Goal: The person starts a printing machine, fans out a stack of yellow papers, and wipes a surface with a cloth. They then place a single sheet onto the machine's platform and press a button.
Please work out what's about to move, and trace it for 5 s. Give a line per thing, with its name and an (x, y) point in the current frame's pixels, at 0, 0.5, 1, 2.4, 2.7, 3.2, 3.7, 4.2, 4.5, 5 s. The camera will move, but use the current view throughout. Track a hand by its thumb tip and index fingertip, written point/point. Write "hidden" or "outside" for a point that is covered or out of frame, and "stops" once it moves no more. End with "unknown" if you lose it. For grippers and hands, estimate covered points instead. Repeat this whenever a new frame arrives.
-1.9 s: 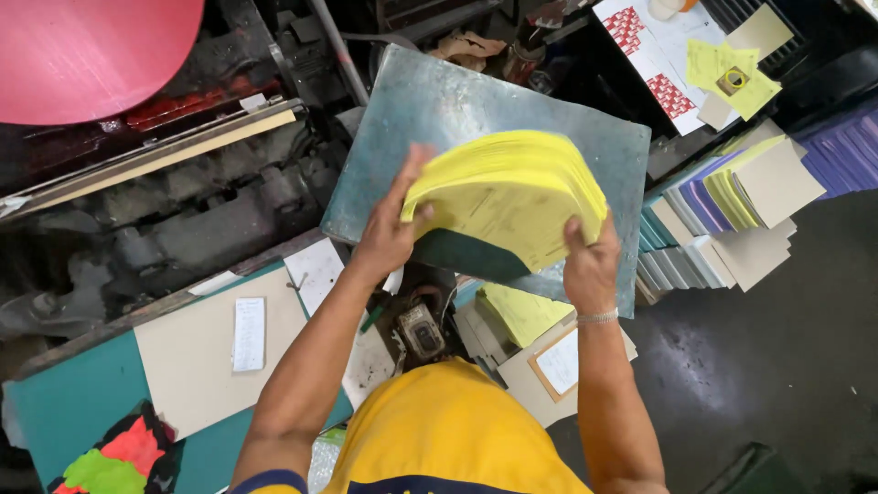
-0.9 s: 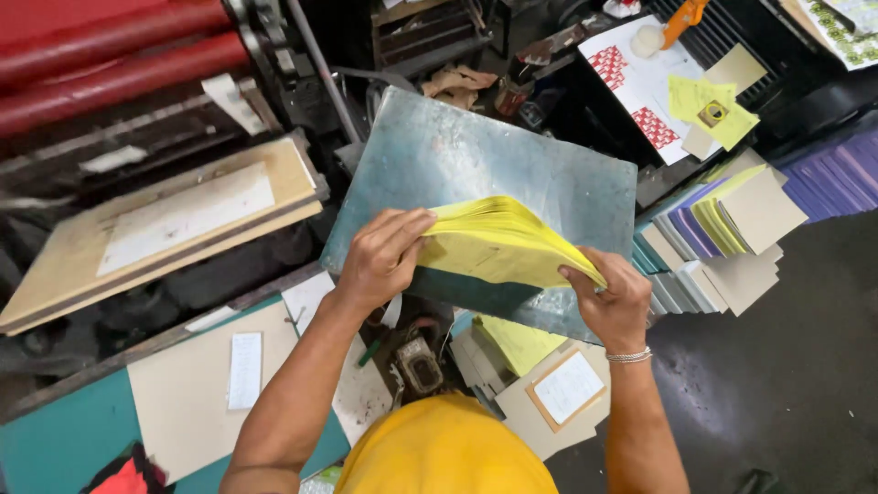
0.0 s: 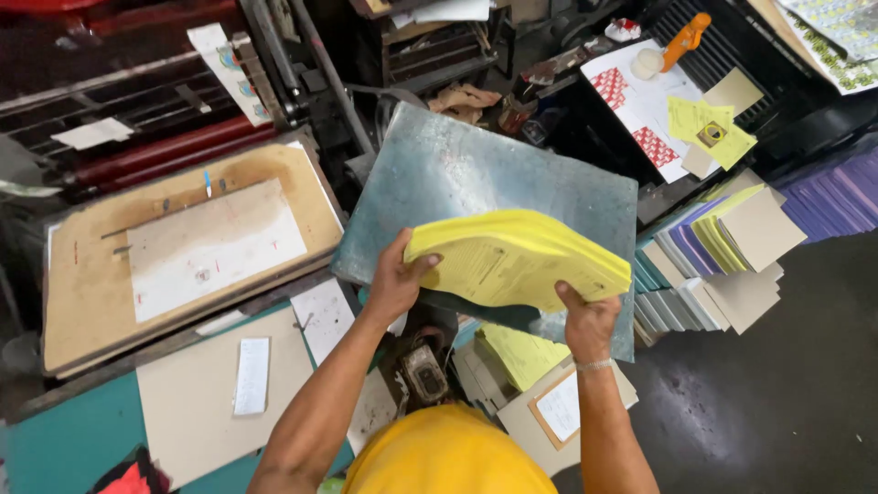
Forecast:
stack of yellow papers: (510, 258) (487, 256) (537, 266) (483, 258) (485, 273) (472, 290) (481, 277) (511, 223) (505, 249) (502, 254)
left hand: (440, 260)/(435, 246) (440, 273)/(427, 259) (497, 328)/(490, 285) (427, 263)/(433, 250) (425, 261)/(433, 250) (427, 254)/(435, 244) (433, 253)/(440, 236) (427, 238)/(428, 238) (434, 255)/(430, 215) (442, 260)/(444, 208)
right hand: (559, 287)/(567, 275) (532, 261)/(557, 243) (495, 268)/(509, 274) (538, 271)/(537, 248) (533, 262)/(535, 241) (531, 283)/(542, 257) (537, 273)/(543, 271) (569, 266)/(563, 258) (562, 271)/(566, 261) (551, 281)/(579, 227)

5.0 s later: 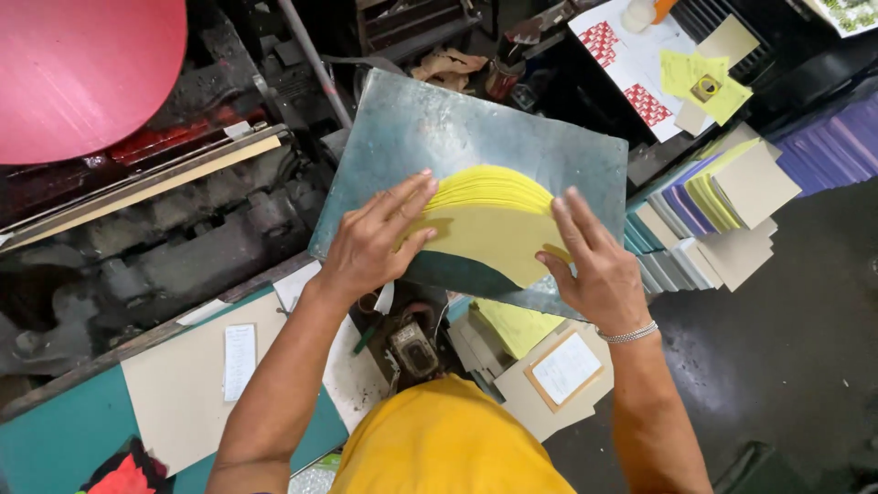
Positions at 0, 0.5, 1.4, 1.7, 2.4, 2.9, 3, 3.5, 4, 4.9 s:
stack of yellow papers: (491, 224) (496, 234) (489, 236) (478, 234) (460, 247) (474, 259) (478, 251) (502, 225) (503, 239) (498, 235)
left hand: (429, 233)/(428, 177) (417, 233)/(422, 194) (415, 242)/(402, 204) (413, 247)/(403, 231) (406, 241)/(413, 231) (425, 236)/(416, 231) (424, 229)/(419, 228) (423, 237)/(419, 201) (443, 241)/(441, 191) (438, 222)/(422, 193)
right hand: (543, 249)/(572, 191) (559, 258)/(587, 216) (532, 262)/(536, 250) (528, 238)/(526, 226) (518, 241)/(522, 220) (522, 249)/(537, 252) (542, 241)/(544, 236) (568, 250)/(565, 243) (555, 255)/(580, 208) (558, 244)/(572, 224)

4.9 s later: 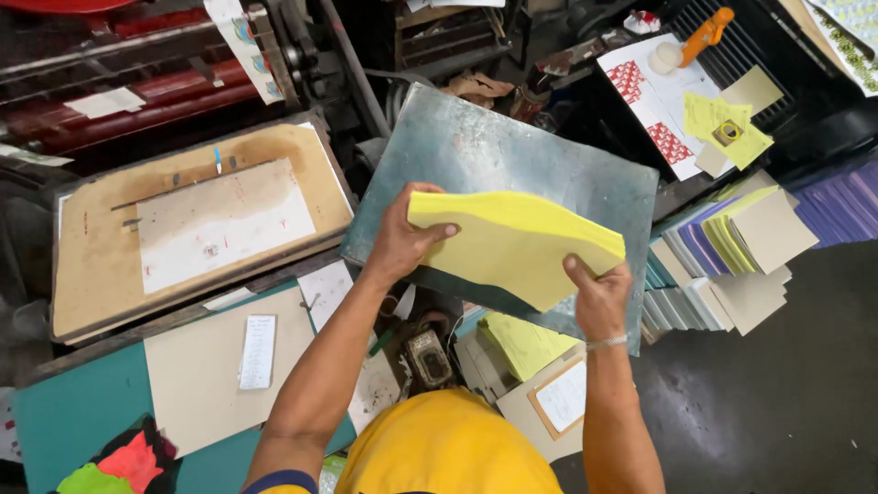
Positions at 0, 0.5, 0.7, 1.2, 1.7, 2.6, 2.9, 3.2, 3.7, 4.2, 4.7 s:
stack of yellow papers: (513, 246) (509, 250) (502, 243) (499, 226) (484, 258) (531, 195) (515, 230) (505, 242) (511, 253) (513, 249) (522, 224)
left hand: (458, 228)/(444, 200) (444, 238)/(449, 200) (437, 239)/(429, 197) (428, 240)/(414, 207) (427, 259)/(433, 236) (433, 219)/(439, 215) (435, 231)/(436, 200) (453, 254)/(445, 179) (448, 248)/(435, 198) (450, 245)/(446, 216) (471, 174)/(448, 157)
right hand: (570, 260)/(585, 242) (568, 260)/(586, 227) (556, 263)/(573, 239) (547, 249)/(552, 234) (534, 249)/(533, 228) (604, 252)/(599, 235) (583, 261)/(586, 249) (551, 269)/(585, 215) (573, 270)/(594, 233) (556, 272)/(563, 258) (565, 278)/(570, 261)

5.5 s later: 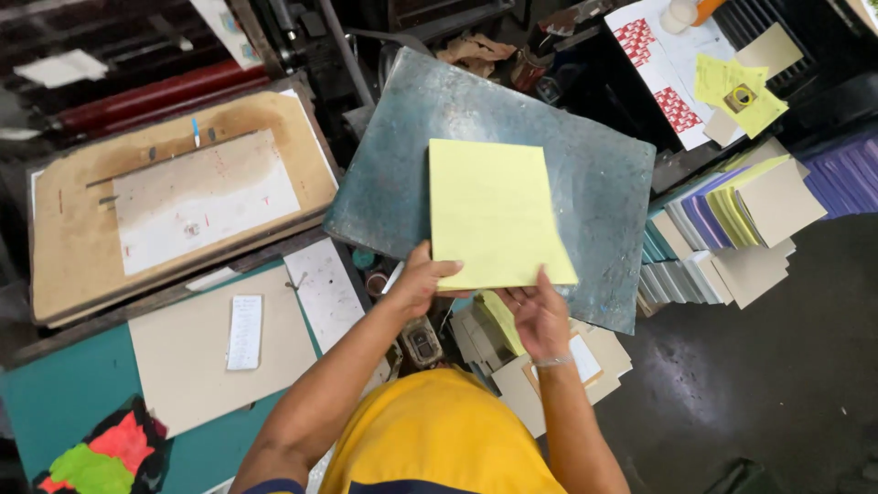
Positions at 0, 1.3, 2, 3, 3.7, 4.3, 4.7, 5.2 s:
stack of yellow papers: (494, 214) (493, 259) (489, 276) (518, 220) (520, 188) (484, 231) (479, 229) (466, 245)
left hand: (460, 258)/(456, 244) (455, 240)/(446, 232) (472, 246)/(464, 239) (443, 223)/(448, 199) (444, 157)/(417, 138) (427, 258)/(423, 241) (415, 246)/(423, 216) (420, 229)/(428, 217)
right hand: (549, 267)/(524, 253) (535, 238)/(545, 254) (521, 240)/(536, 246) (563, 239)/(555, 239) (535, 235)/(543, 217) (525, 263)/(511, 253) (535, 242)/(538, 229) (527, 234)/(537, 212)

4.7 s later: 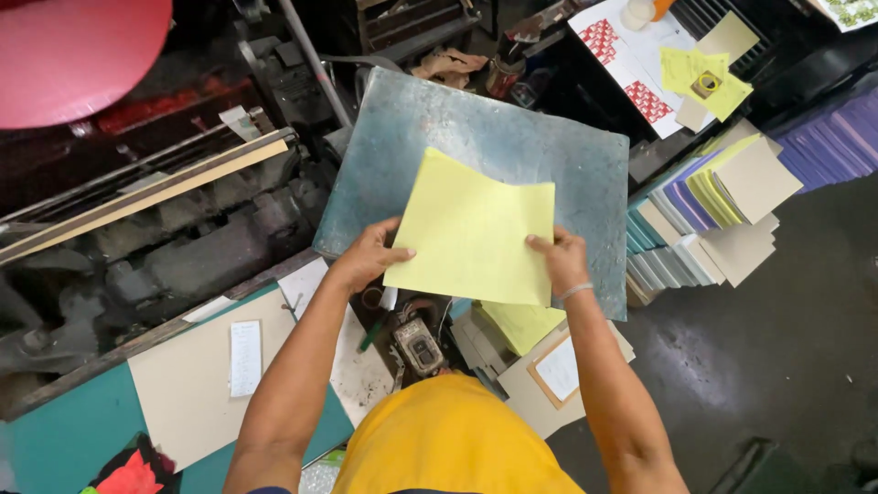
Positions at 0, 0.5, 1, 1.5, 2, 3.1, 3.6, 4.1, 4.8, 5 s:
stack of yellow papers: (475, 233) (462, 249) (498, 202) (497, 218) (491, 227) (472, 221) (444, 220) (438, 231) (435, 252) (441, 252)
left hand: (413, 254)/(419, 224) (416, 236)/(424, 225) (421, 217)/(420, 215) (408, 223)/(411, 207) (435, 229)/(406, 166) (415, 211)/(405, 188) (405, 202)/(407, 192) (404, 203)/(407, 195) (403, 214)/(420, 193) (403, 212)/(419, 188)
right hand: (529, 243)/(532, 230) (521, 235)/(529, 214) (573, 229)/(576, 221) (575, 244)/(586, 218) (553, 251)/(596, 202) (525, 223)/(526, 212) (511, 228)/(507, 195) (498, 230)/(501, 195) (479, 213)/(497, 186) (506, 197)/(520, 177)

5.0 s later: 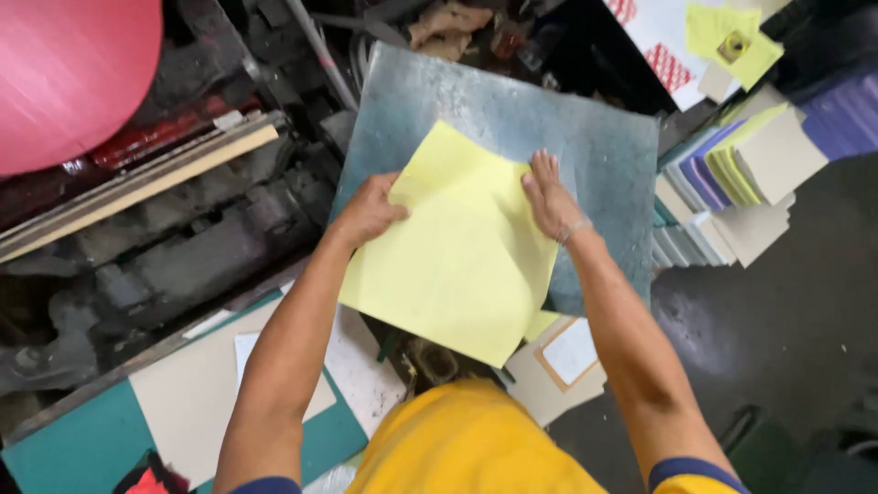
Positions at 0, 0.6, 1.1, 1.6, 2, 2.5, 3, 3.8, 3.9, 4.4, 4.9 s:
stack of yellow papers: (450, 247) (467, 228) (460, 270) (462, 262) (454, 260) (462, 257) (500, 222) (507, 236) (504, 236) (451, 242) (470, 258)
left hand: (408, 208)/(424, 179) (411, 199)/(426, 167) (483, 208)/(474, 161) (456, 196)/(450, 152) (435, 154)/(433, 144) (415, 229)/(406, 199) (408, 243)/(387, 187) (430, 235)/(416, 213) (429, 237)/(412, 207) (405, 214)/(405, 202) (407, 221)/(404, 207)
right hand: (520, 182)/(534, 157) (554, 224)/(548, 206) (522, 253)/(528, 229) (526, 255)/(529, 235) (528, 251)/(531, 231) (529, 234)/(544, 237) (575, 245)/(584, 221) (566, 246)/(583, 228) (563, 246)/(577, 227) (516, 239)/(526, 208) (540, 234)/(545, 222)

